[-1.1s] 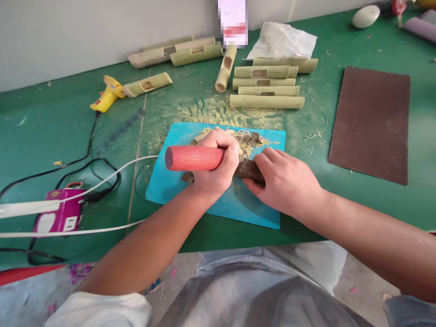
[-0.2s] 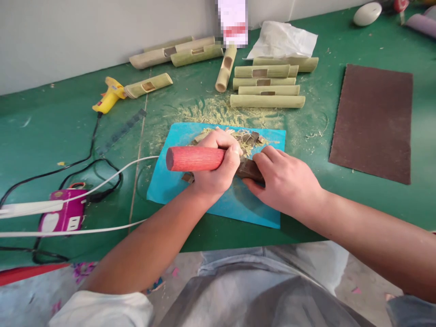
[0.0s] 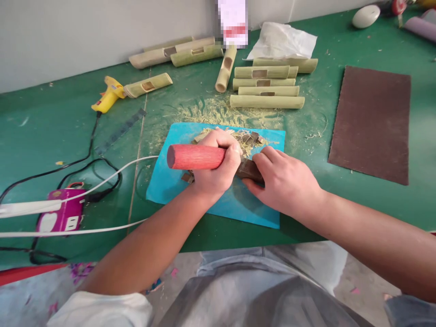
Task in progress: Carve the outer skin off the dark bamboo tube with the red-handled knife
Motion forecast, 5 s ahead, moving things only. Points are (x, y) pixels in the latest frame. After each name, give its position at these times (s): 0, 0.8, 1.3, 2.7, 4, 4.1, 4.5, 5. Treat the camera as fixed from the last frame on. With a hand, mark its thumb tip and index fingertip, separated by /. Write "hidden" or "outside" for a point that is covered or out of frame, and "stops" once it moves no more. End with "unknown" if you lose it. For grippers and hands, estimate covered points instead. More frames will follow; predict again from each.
red-handled carving knife: (204, 158) (213, 171) (199, 153) (204, 161) (207, 165) (208, 163) (227, 165) (207, 158)
left hand: (198, 149)/(195, 161) (210, 155)/(199, 168) (196, 148)/(190, 161) (195, 151)/(193, 163) (200, 155)/(198, 164) (200, 155)/(198, 164) (210, 162)/(193, 176) (199, 147)/(194, 163)

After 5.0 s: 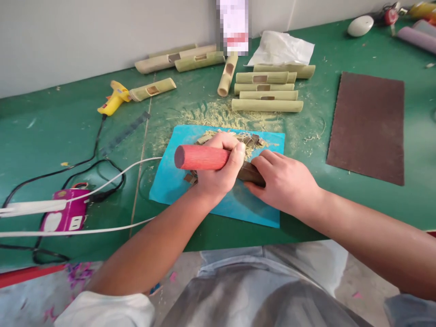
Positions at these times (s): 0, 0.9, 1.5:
red-handled carving knife: (209, 159) (210, 153) (196, 173)
dark bamboo tube: (250, 174) (252, 173) (243, 180)
left hand: (202, 149)/(196, 163) (199, 151)/(191, 168) (190, 176)/(193, 174)
right hand: (209, 185)/(214, 179) (207, 185)/(214, 180) (210, 192)/(205, 180)

